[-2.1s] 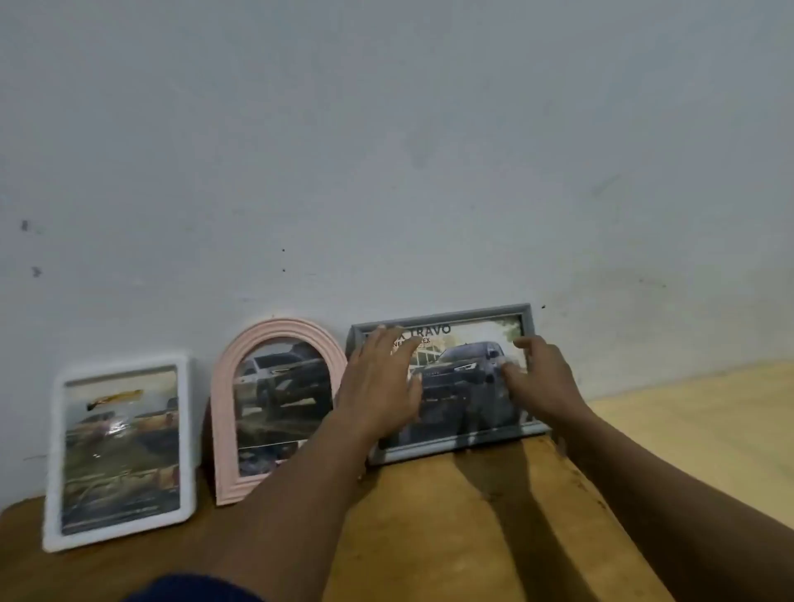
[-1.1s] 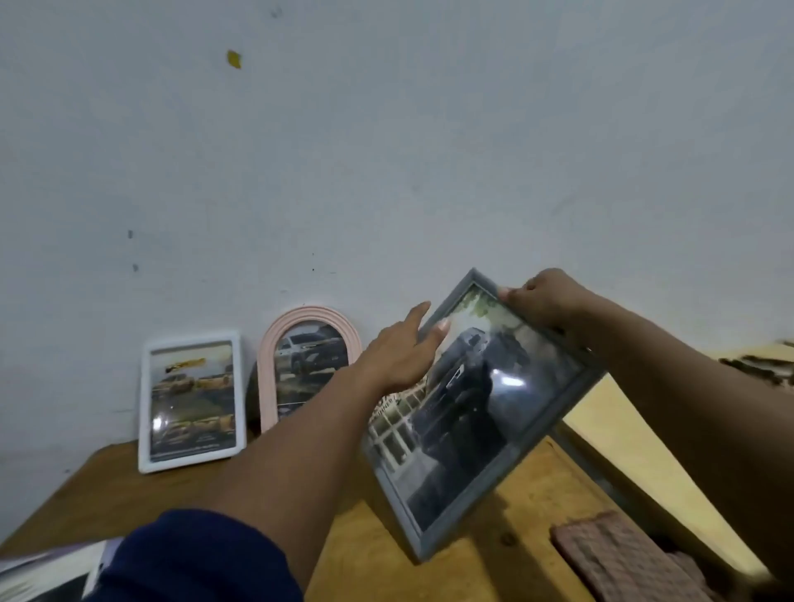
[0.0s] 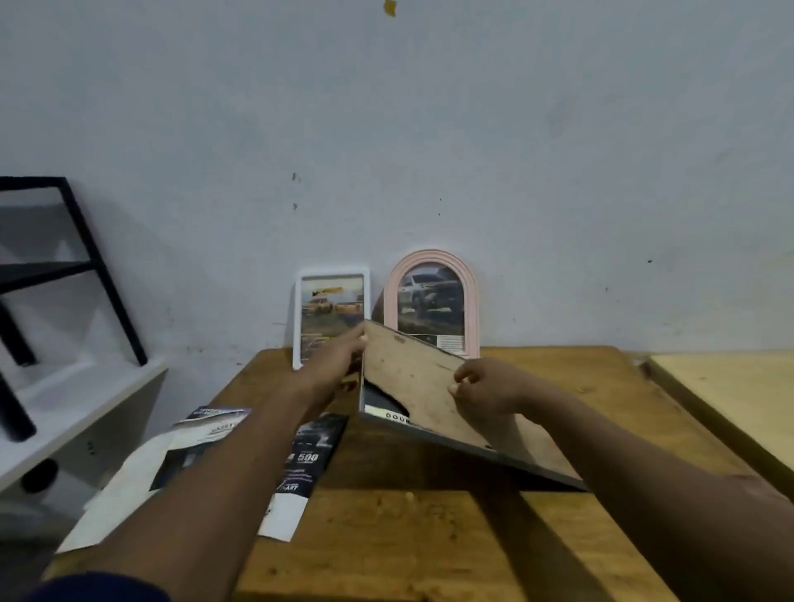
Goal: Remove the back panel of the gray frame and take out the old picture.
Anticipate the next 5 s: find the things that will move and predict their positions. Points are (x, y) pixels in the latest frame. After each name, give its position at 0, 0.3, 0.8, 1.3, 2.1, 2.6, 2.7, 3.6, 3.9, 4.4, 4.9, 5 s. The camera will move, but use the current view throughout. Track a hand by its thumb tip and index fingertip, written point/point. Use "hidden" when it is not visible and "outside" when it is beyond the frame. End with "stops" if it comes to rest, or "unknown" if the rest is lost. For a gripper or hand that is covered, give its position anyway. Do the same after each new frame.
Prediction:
gray picture frame: (459, 416) (513, 449) (480, 448) (498, 425) (478, 407) (479, 396) (479, 396) (479, 396) (479, 396) (478, 405) (436, 409) (432, 408)
brown rectangular back panel: (457, 405) (511, 442) (479, 443) (497, 412) (502, 411) (491, 423) (493, 421) (504, 531) (505, 539) stops
dark "Double Cab" car picture: (385, 405) (475, 381) (475, 381) (475, 381) (475, 381) (475, 381) (475, 381) (475, 381) (475, 381) (478, 402) (439, 398) (458, 386)
left hand: (368, 338)/(383, 325) (403, 397)/(410, 408) (370, 420)/(361, 397) (399, 415)/(378, 392) (385, 391)/(390, 392) (427, 410)/(408, 387) (426, 408)/(407, 385) (417, 520)/(396, 480) (415, 454)/(393, 434) (427, 428)/(403, 402) (374, 416)/(352, 414) (379, 409)/(355, 402)
right hand: (446, 385)/(450, 380) (439, 442)/(451, 417) (374, 459)/(400, 463) (407, 409)/(420, 420) (430, 412)/(438, 402) (564, 418)/(593, 407) (565, 418)/(594, 410) (605, 549)/(636, 517) (588, 460)/(609, 450) (539, 414)/(567, 423) (501, 384)/(514, 382) (529, 359)/(536, 352)

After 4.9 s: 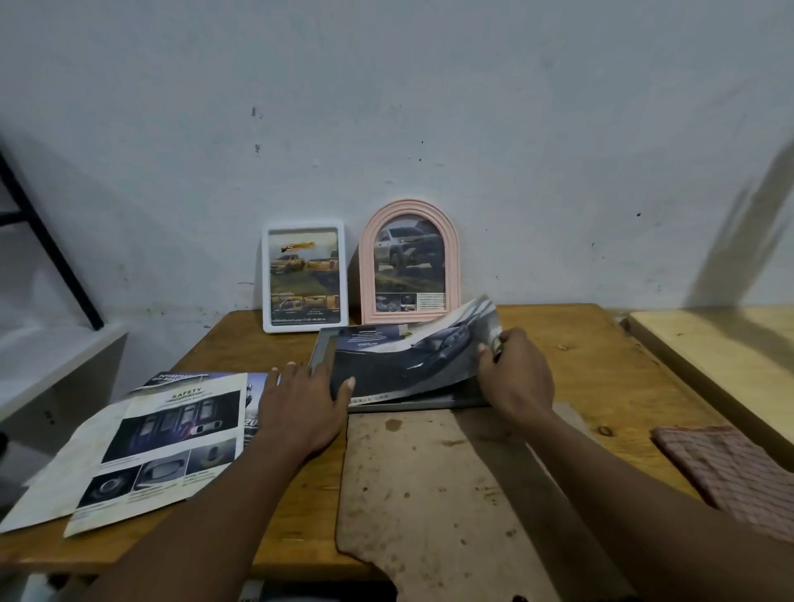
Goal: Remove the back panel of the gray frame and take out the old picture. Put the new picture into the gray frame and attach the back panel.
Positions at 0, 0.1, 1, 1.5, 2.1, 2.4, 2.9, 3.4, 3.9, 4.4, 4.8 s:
gray picture frame: (416, 369) (411, 368) (409, 371) (409, 371) (409, 371) (409, 371) (409, 371) (409, 366) (406, 366) (461, 343) (437, 365)
dark "Double Cab" car picture: (419, 357) (439, 344) (583, 364) (604, 363) stops
purple car ad and car interior picture: (248, 403) (248, 403) (248, 403) (248, 403) (217, 417) (271, 370) (406, 360) (415, 366) (411, 367) (462, 338) (437, 361)
white "Safety" brochure page: (165, 447) (165, 447) (165, 447) (165, 447) (136, 447) (186, 434) stops
white arch-shaped paper: (56, 474) (56, 474) (56, 474) (56, 474) (56, 474) (240, 371) (258, 383) (274, 394) stops
left hand: (349, 378)/(326, 376) (355, 370)/(330, 364) (543, 386)/(531, 365) (280, 392)/(272, 365) (201, 431)/(183, 409) (246, 415)/(228, 393) (326, 371)/(312, 346) (361, 368)/(357, 367) (346, 369)/(340, 364) (396, 366)/(388, 363) (375, 375)/(368, 371)
right hand: (483, 342)/(497, 340) (514, 315)/(522, 307) (605, 382)/(605, 382) (301, 388)/(307, 351) (228, 414)/(224, 370) (293, 345)/(279, 308) (447, 342)/(447, 316) (467, 359)/(473, 344) (472, 358)/(488, 345) (528, 311)/(529, 305) (509, 360)/(509, 364)

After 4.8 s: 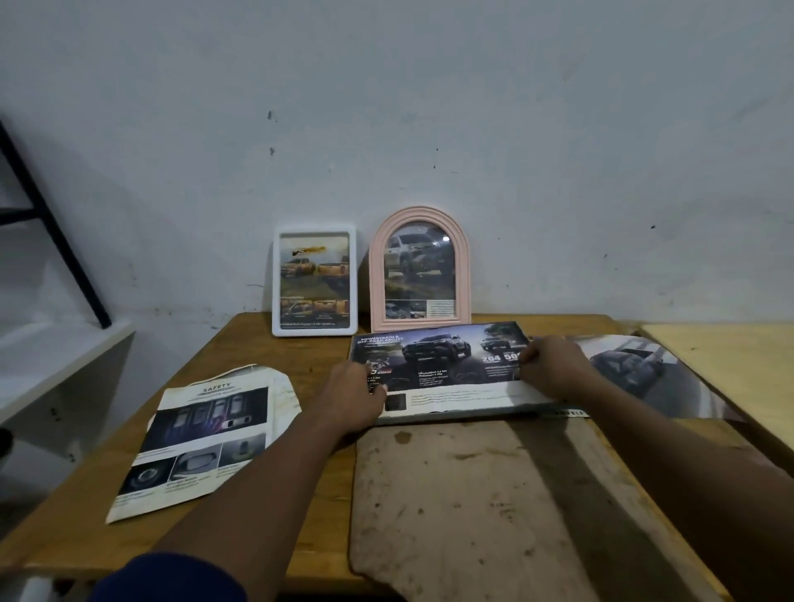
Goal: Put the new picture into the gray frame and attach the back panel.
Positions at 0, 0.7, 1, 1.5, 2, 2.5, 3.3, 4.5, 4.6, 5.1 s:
gray picture frame: (449, 375) (441, 373) (441, 373) (441, 373) (441, 373) (441, 373) (442, 371) (441, 375) (447, 371) (498, 307)
brown rectangular back panel: (509, 515) (488, 502) (481, 509) (460, 391) (440, 382) (437, 377) (442, 374) (440, 375) (446, 370) (493, 308)
purple car ad and car interior picture: (447, 370) (435, 350) (435, 350) (435, 350) (435, 350) hidden hidden hidden hidden hidden
left hand: (386, 383)/(378, 378) (391, 455)/(366, 441) (392, 467)/(375, 432) (392, 372)/(382, 349) (383, 365)/(370, 343) (380, 364)/(367, 347) (424, 390)/(365, 346) (414, 372)/(369, 348) (419, 372)/(375, 350) (511, 237)/(479, 231)
right hand: (522, 372)/(522, 376) (573, 462)/(608, 437) (560, 467)/(590, 456) (517, 360)/(532, 357) (494, 355)/(507, 353) (491, 350)/(507, 353) (478, 374)/(483, 354) (518, 366)/(533, 352) (527, 351)/(539, 337) (575, 154)/(563, 167)

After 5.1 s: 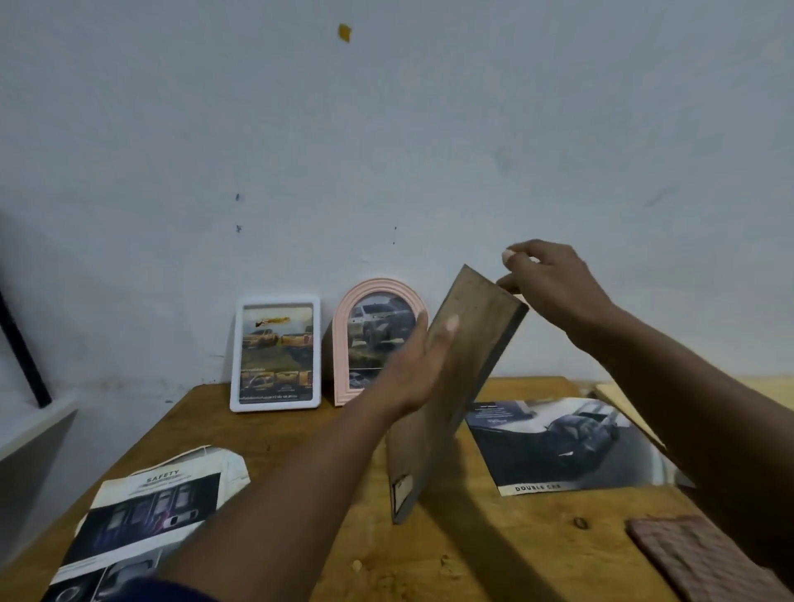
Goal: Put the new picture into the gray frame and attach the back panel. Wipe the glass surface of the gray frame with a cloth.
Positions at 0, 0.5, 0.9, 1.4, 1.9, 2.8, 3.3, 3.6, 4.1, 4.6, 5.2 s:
gray picture frame: (449, 387) (332, 392) (348, 438) (373, 482) (392, 497) (392, 489) (374, 465) (377, 465) (391, 473) (391, 484) (392, 488)
purple car ad and car interior picture: hidden hidden (358, 428) (399, 482) stops
pink checked cloth: (707, 561) (707, 561) (707, 561) (707, 561) (707, 561) (534, 488) (341, 438) (357, 441) (441, 463) (473, 482) (483, 500)
left hand: (457, 319)/(432, 308) (327, 290)/(317, 257) (295, 409)/(276, 389) (329, 486)/(307, 446) (367, 502)/(347, 444) (407, 445)/(393, 410) (306, 445)/(294, 417) (311, 454)/(303, 428) (313, 449)/(307, 432) (318, 451)/(313, 424) (314, 445)/(306, 422)
right hand: (508, 248)/(500, 255) (369, 271)/(353, 284) (401, 446)/(405, 447) (434, 471)/(450, 438) (453, 488)/(471, 453) (517, 430)/(506, 445) (318, 449)/(315, 439) (324, 454)/(315, 429) (384, 456)/(413, 427) (412, 483)/(435, 444) (423, 510)/(434, 475)

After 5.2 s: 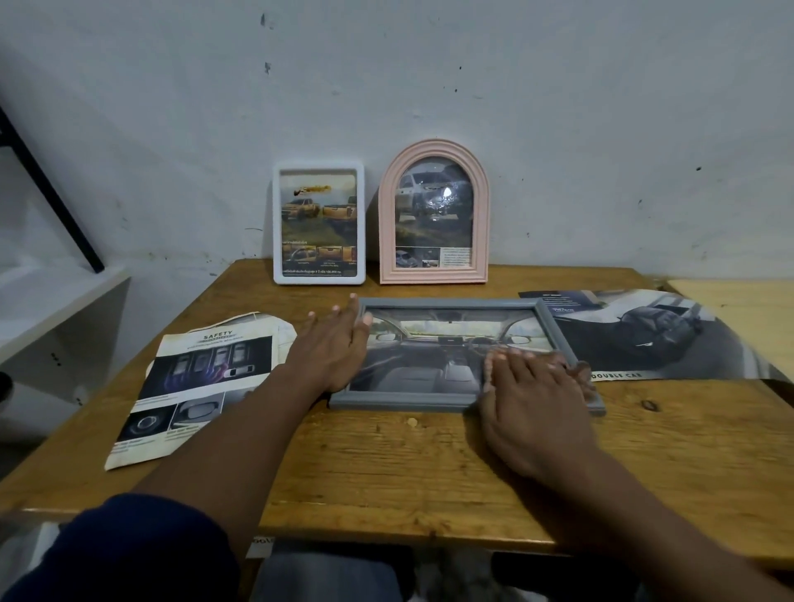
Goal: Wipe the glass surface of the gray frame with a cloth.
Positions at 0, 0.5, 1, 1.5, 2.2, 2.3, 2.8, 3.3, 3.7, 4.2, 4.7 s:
gray picture frame: (459, 353) (458, 355) (458, 356) (468, 363) (470, 365) (470, 367) (470, 364) stops
pink checked cloth: (540, 379) (460, 381) (565, 282) (604, 404) (430, 410) (419, 406) (384, 326) (378, 306) (530, 319) (578, 361) (685, 458)
left hand: (365, 315)/(354, 295) (368, 319)/(356, 297) (412, 320)/(387, 291) (406, 341)/(374, 308) (465, 408)/(439, 329) (441, 419)/(432, 357) (389, 313)/(377, 289) (364, 311)/(339, 281) (401, 337)/(381, 308) (404, 338)/(376, 312) (391, 333)/(362, 298)
right hand: (484, 380)/(493, 351) (441, 404)/(415, 372) (556, 265)/(540, 268) (560, 408)/(556, 368) (496, 352)/(507, 315) (489, 378)/(498, 326) (487, 385)/(485, 332) (368, 319)/(355, 296) (525, 330)/(527, 307) (604, 360)/(584, 359) (627, 382)/(626, 365)

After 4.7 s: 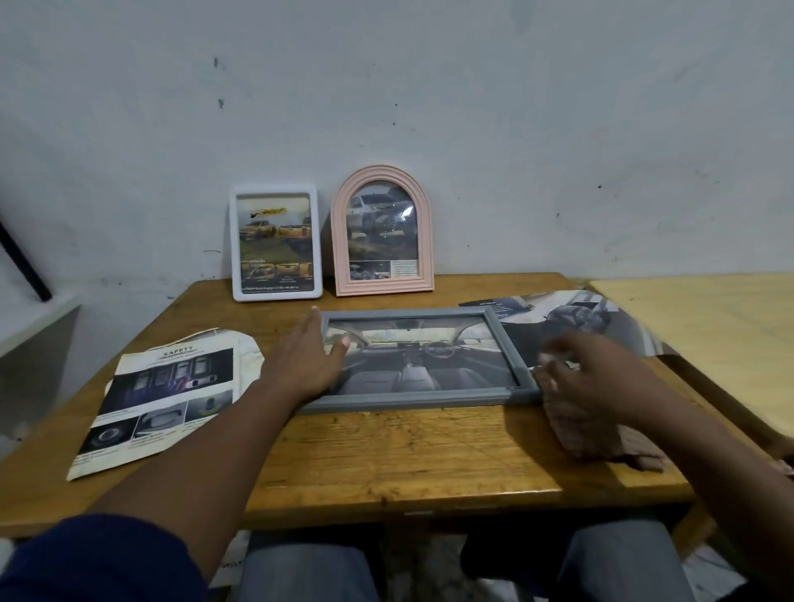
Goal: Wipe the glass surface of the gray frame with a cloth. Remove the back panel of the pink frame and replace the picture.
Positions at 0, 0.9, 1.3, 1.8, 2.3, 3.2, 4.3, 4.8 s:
gray picture frame: (416, 357) (437, 269) (511, 234) (510, 230) stops
purple car ad and car interior picture: (416, 357) (438, 266) (512, 231) stops
pink checked cloth: (593, 420) (583, 400) stops
pink arched picture frame: (382, 231) (382, 231) (382, 231) (382, 231) (382, 231) (395, 241) (391, 355) (396, 358)
left hand: (346, 336)/(318, 307) (399, 297)/(349, 238) (480, 254)/(446, 195) (492, 253)/(467, 202) (483, 242)/(463, 191) (373, 258)/(349, 224) (371, 318)/(355, 302) (370, 309)/(350, 296)
right hand: (540, 359)/(541, 346) (523, 254)/(544, 243) (574, 252)/(601, 221) (568, 241)/(587, 222) (560, 220)/(574, 202) (438, 248)/(445, 241) (412, 337)/(420, 319) (398, 316)/(407, 297)

